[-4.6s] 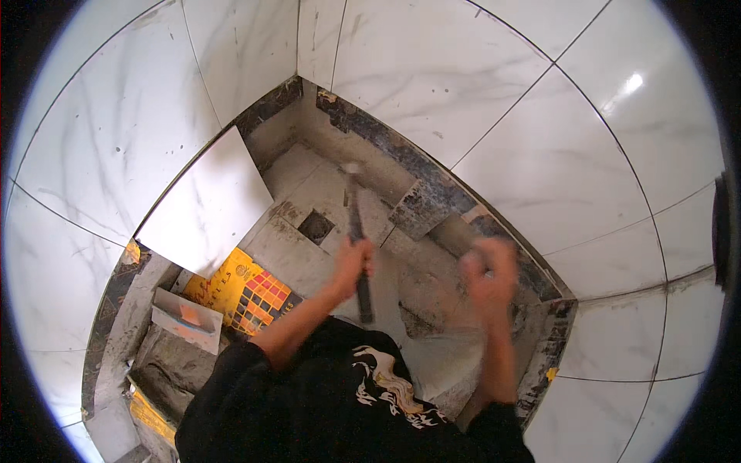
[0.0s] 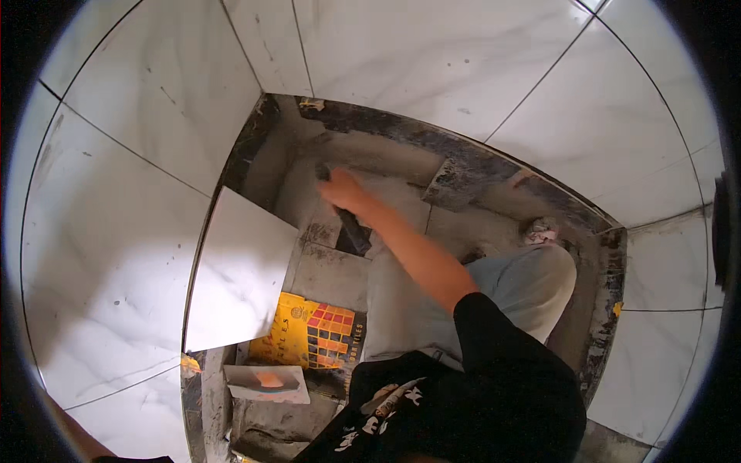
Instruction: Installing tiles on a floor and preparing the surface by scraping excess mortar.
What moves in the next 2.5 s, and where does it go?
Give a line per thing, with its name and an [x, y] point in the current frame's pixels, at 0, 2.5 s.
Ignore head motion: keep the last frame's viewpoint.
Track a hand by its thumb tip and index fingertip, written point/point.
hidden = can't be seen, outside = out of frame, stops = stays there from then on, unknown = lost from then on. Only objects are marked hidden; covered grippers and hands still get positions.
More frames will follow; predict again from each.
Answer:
hammer with black handle: [340, 206] [319, 206]
right hand: [319, 183]/[328, 193] [297, 186]/[305, 182]

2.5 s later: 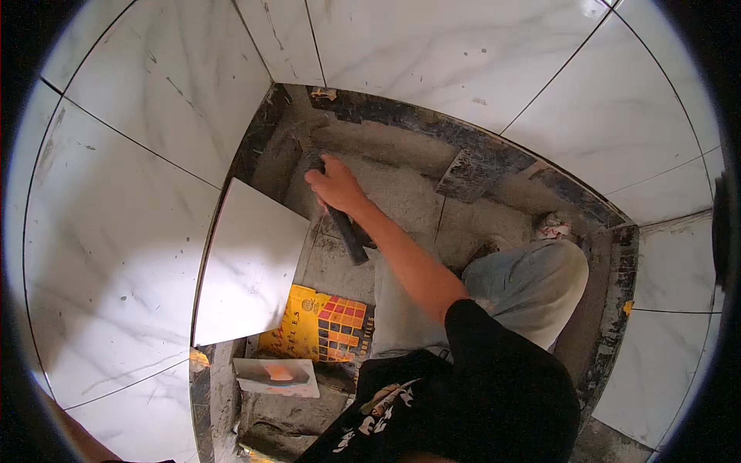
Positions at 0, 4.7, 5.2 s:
hammer with black handle: [331, 197] [307, 157] [302, 154]
right hand: [308, 177]/[317, 173] [296, 148]/[300, 152] [300, 139]/[299, 147]

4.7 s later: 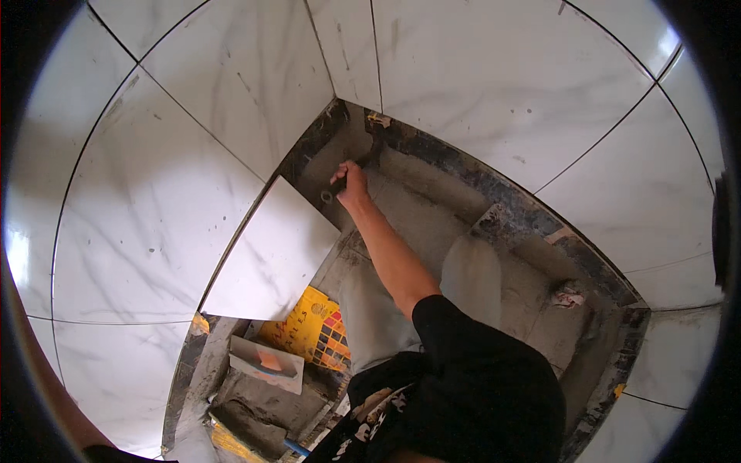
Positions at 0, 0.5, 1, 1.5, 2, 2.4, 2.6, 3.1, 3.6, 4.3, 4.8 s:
hammer with black handle: [352, 172] [348, 169] [350, 164] [347, 169] [353, 169] [352, 176] [348, 173] [367, 185] [381, 172] [377, 176] [368, 182]
right hand: [345, 161]/[347, 166] [350, 154]/[347, 161] [520, 228]/[521, 228] [530, 220]/[530, 222] [530, 222]/[530, 225] [534, 222]/[532, 228] [530, 218]/[529, 218] [526, 216]/[525, 220] [528, 221]/[526, 224] [532, 222]/[530, 226] [531, 223]/[530, 229]

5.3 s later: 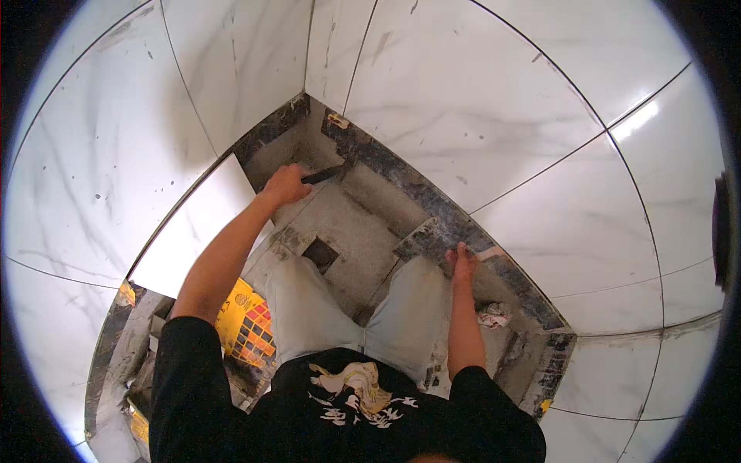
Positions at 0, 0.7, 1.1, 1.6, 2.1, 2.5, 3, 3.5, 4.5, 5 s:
hammer with black handle: [317, 177] [310, 178] [299, 182] [315, 186] [327, 190] [313, 181] [314, 188] [320, 185] [315, 195] [313, 176]
left hand: [306, 193]/[301, 180] [300, 198]/[293, 183] [293, 197]/[287, 184] [304, 201]/[299, 191] [321, 195]/[314, 198] [312, 192]/[304, 187] [300, 205]/[296, 195] [305, 200]/[301, 188] [302, 217]/[303, 206] [305, 197]/[303, 191]
right hand: [459, 240]/[458, 246] [458, 247]/[454, 249] [454, 253]/[453, 250] [457, 253]/[457, 252] [462, 259]/[459, 257] [461, 258]/[459, 256] [460, 257]/[460, 255] [459, 259]/[461, 256] [458, 257]/[455, 256] [465, 260]/[462, 258]

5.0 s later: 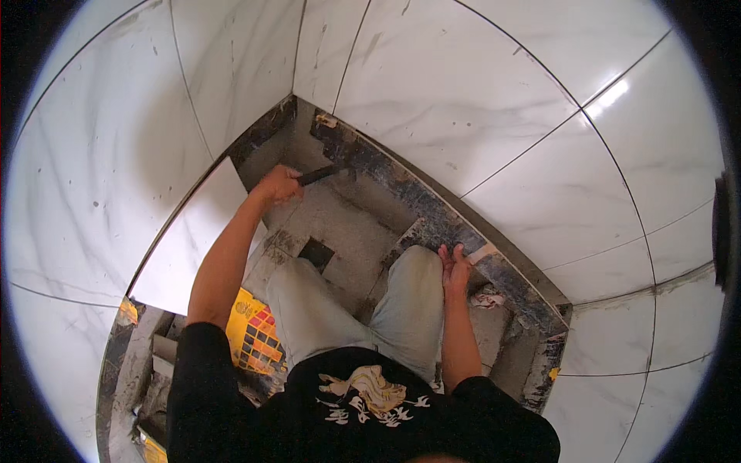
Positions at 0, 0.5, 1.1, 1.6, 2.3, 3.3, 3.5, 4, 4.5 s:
hammer with black handle: [310, 177] [314, 190] [327, 187] [315, 204] [314, 191] [308, 179] [307, 187] [321, 199] [318, 205]
long dark worn board: [441, 214] [445, 217] [443, 221] [438, 213] [430, 221] [441, 219] [439, 219] [443, 224] [436, 235]
left hand: [304, 197]/[300, 192] [305, 212]/[304, 199] [311, 213]/[311, 196] [312, 223]/[312, 210] [311, 207]/[306, 208] [299, 192]/[304, 187] [301, 203]/[304, 199] [317, 226]/[306, 229] [316, 227]/[302, 231]
right hand: [461, 246]/[457, 245] [463, 247]/[459, 249] [457, 252]/[456, 251] [455, 251]/[452, 252] [451, 252]/[446, 254] [464, 256]/[465, 256] [465, 257]/[465, 258] [459, 255]/[449, 262] [460, 267]/[454, 272]

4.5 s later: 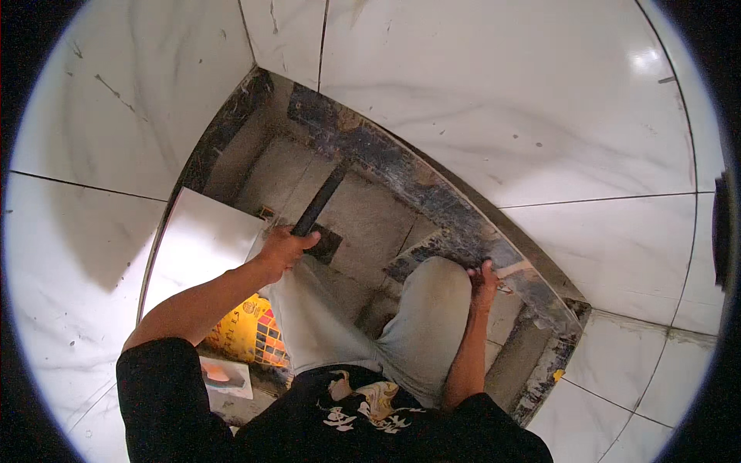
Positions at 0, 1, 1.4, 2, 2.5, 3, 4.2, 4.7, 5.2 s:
hammer with black handle: [316, 206] [328, 202] [312, 195] [315, 191] [312, 184] [310, 186] [312, 186] [311, 193] [319, 193]
long dark worn board: [463, 218] [476, 219] [474, 215] [471, 210] [465, 197] [468, 212] [463, 210] [453, 223] [476, 216]
left hand: [317, 237]/[300, 241] [325, 227]/[311, 235] [319, 225]/[301, 217] [316, 217]/[296, 213] [316, 205]/[295, 204] [288, 203]/[281, 205] [444, 202]/[466, 185] [454, 220]/[455, 212] [478, 211]/[474, 201]
right hand: [487, 262]/[480, 264] [495, 265]/[485, 266] [492, 274]/[481, 271] [486, 250]/[481, 245] [480, 251]/[480, 243] [348, 221]/[335, 225] [305, 202]/[291, 205] [278, 219]/[288, 223] [290, 204]/[293, 218]

